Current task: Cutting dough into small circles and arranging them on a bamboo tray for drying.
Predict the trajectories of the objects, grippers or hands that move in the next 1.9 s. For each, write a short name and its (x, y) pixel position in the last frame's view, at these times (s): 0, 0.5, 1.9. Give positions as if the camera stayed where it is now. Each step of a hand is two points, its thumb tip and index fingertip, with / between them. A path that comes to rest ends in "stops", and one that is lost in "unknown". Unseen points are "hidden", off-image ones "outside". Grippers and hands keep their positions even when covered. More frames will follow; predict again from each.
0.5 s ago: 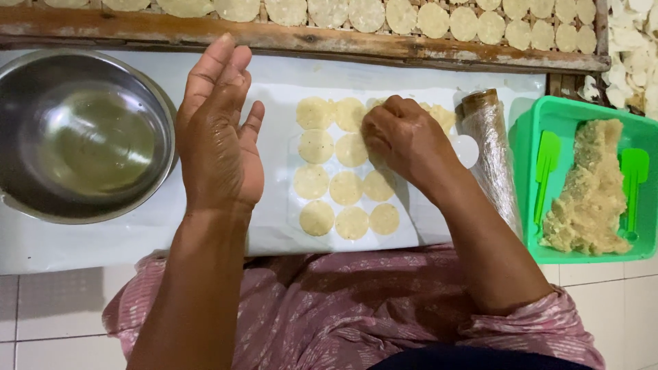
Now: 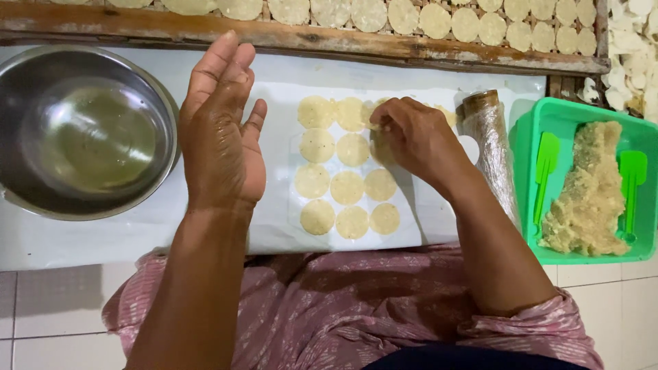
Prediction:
small dough scrap: (374, 126) (394, 138) hidden
right hand: (388, 130)/(379, 123) (411, 135)/(405, 127) (382, 120)/(379, 110)

